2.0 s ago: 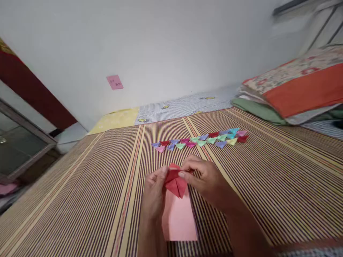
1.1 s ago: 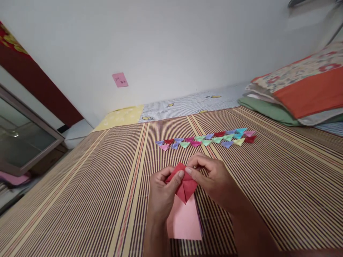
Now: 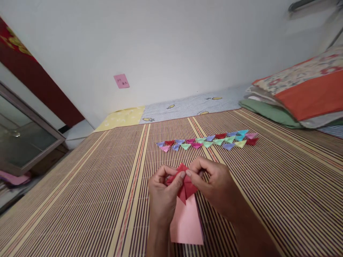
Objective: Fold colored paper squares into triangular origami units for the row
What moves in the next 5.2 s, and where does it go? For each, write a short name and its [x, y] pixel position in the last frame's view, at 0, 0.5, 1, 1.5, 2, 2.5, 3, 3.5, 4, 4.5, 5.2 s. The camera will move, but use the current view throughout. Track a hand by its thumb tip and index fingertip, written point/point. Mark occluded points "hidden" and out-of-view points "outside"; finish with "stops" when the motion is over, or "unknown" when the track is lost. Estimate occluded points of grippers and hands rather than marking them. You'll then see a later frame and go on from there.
red origami paper: [184, 184] [185, 185] [186, 185] [186, 182] [194, 179] [187, 183] [187, 183] [190, 182] [192, 183] [201, 186] [181, 161]
left hand: [185, 172]/[180, 178] [184, 171]/[178, 176] [185, 171]/[174, 173] [187, 172]/[179, 171] [178, 172]/[176, 171] [187, 176]/[185, 179] [186, 176]/[185, 177] [188, 173]/[187, 178] [187, 171]/[184, 178] [194, 181]/[188, 190] [176, 166]/[172, 173]
right hand: [190, 170]/[196, 181] [190, 170]/[197, 181] [190, 170]/[194, 175] [189, 164]/[188, 173] [196, 162]/[197, 172] [183, 175]/[187, 178] [190, 171]/[198, 178] [192, 166]/[195, 174] [194, 165]/[200, 179] [191, 174]/[201, 179] [184, 171]/[186, 176]

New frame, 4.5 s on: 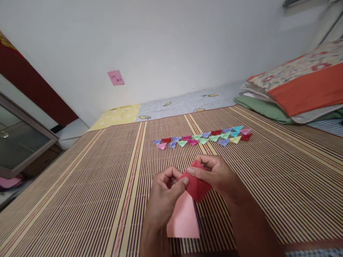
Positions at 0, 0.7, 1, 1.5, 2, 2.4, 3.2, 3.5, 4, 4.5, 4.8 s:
red origami paper: [196, 181] [177, 158] [185, 156] [187, 163] [175, 171] [173, 163] [174, 164] [175, 164] stops
left hand: [190, 177]/[184, 186] [171, 163]/[168, 170] [179, 165]/[178, 169] [178, 166]/[173, 153] [176, 175]/[169, 164] [173, 167]/[171, 165] [177, 165]/[173, 169] [175, 164]/[172, 172] [177, 165]/[173, 172] [179, 167]/[175, 174] [181, 167]/[175, 173]
right hand: [187, 170]/[196, 175] [180, 167]/[182, 173] [184, 161]/[183, 158] [193, 160]/[186, 166] [184, 166]/[176, 169] [181, 165]/[181, 168] [182, 165]/[187, 173] [183, 165]/[188, 173] stops

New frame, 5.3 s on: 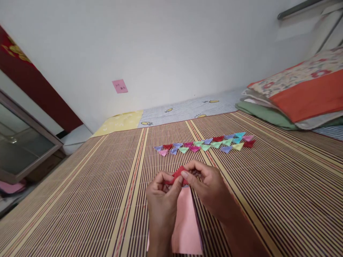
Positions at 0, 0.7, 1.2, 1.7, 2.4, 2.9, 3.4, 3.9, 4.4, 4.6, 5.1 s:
red origami paper: [180, 175] [182, 173] [182, 183] [179, 178] [178, 175] [180, 179] [191, 173] [183, 183] [180, 180] [174, 176] [173, 174]
left hand: [183, 176]/[175, 184] [179, 172]/[171, 170] [191, 185]/[185, 186] [184, 178]/[183, 185] [180, 175]/[178, 180] [190, 179]/[188, 187] [186, 174]/[195, 192] [192, 183]/[188, 189] [183, 179]/[180, 184] [177, 176]/[174, 179] [177, 173]/[175, 177]
right hand: [183, 172]/[180, 173] [187, 166]/[187, 171] [186, 177]/[187, 185] [184, 175]/[187, 183] [190, 167]/[192, 178] [184, 174]/[185, 183] [193, 163]/[195, 174] [185, 177]/[189, 179] [184, 173]/[190, 188] [179, 184]/[185, 196] [181, 191]/[192, 197]

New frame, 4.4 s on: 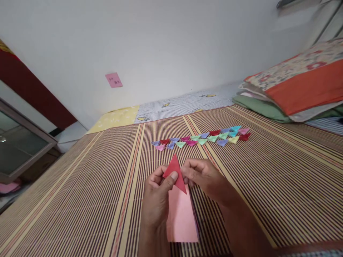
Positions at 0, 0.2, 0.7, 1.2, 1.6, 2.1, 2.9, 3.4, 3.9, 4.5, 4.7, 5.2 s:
red origami paper: [175, 173] [170, 170] [169, 168] [174, 173] [176, 173] [176, 173] [177, 176] [176, 175] [175, 171] [175, 171] [174, 170] [173, 173]
left hand: [179, 172]/[175, 177] [172, 170]/[170, 172] [172, 167]/[170, 171] [174, 169]/[178, 174] [176, 171]/[180, 172] [175, 171]/[180, 173] [174, 171]/[178, 177] [173, 172]/[179, 174] [175, 170]/[181, 173] [172, 165]/[179, 167] [172, 166]/[177, 167] [172, 168]/[174, 169]
right hand: [180, 167]/[186, 181] [174, 177]/[181, 189] [177, 184]/[188, 190] [178, 172]/[181, 173] [180, 174]/[183, 173] [182, 178]/[184, 175] [180, 173]/[181, 174] [181, 173]/[182, 175] [183, 175]/[179, 175] [181, 169]/[170, 167] [180, 167]/[168, 159] [178, 168]/[169, 171]

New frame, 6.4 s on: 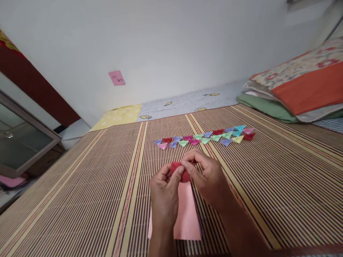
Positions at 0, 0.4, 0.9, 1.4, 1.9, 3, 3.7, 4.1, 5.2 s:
red origami paper: [181, 172] [183, 175] [180, 168] [182, 170] [181, 172] [190, 176] [191, 182] [178, 169] [173, 166]
left hand: [183, 165]/[185, 171] [194, 174]/[188, 176] [190, 169]/[185, 169] [177, 165]/[176, 166] [177, 165]/[174, 168] [189, 172]/[189, 173] [191, 172]/[189, 179] [177, 166]/[172, 171] [166, 162]/[167, 164]

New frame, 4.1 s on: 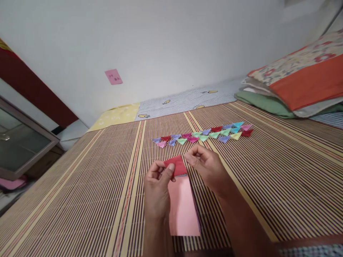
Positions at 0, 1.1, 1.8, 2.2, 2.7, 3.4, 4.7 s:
red origami paper: [176, 166] [171, 164] [174, 163] [173, 160] [173, 161] [173, 162] [181, 173]
left hand: [174, 164]/[170, 169] [164, 160]/[165, 163] [170, 161]/[167, 165] [168, 160]/[166, 162] [164, 165]/[163, 163] [164, 166]/[161, 162] [175, 164]/[178, 173]
right hand: [183, 156]/[187, 162] [178, 162]/[182, 168] [185, 159]/[185, 163] [180, 159]/[182, 163] [179, 160]/[184, 160] [174, 165]/[177, 164] [176, 165]/[182, 170]

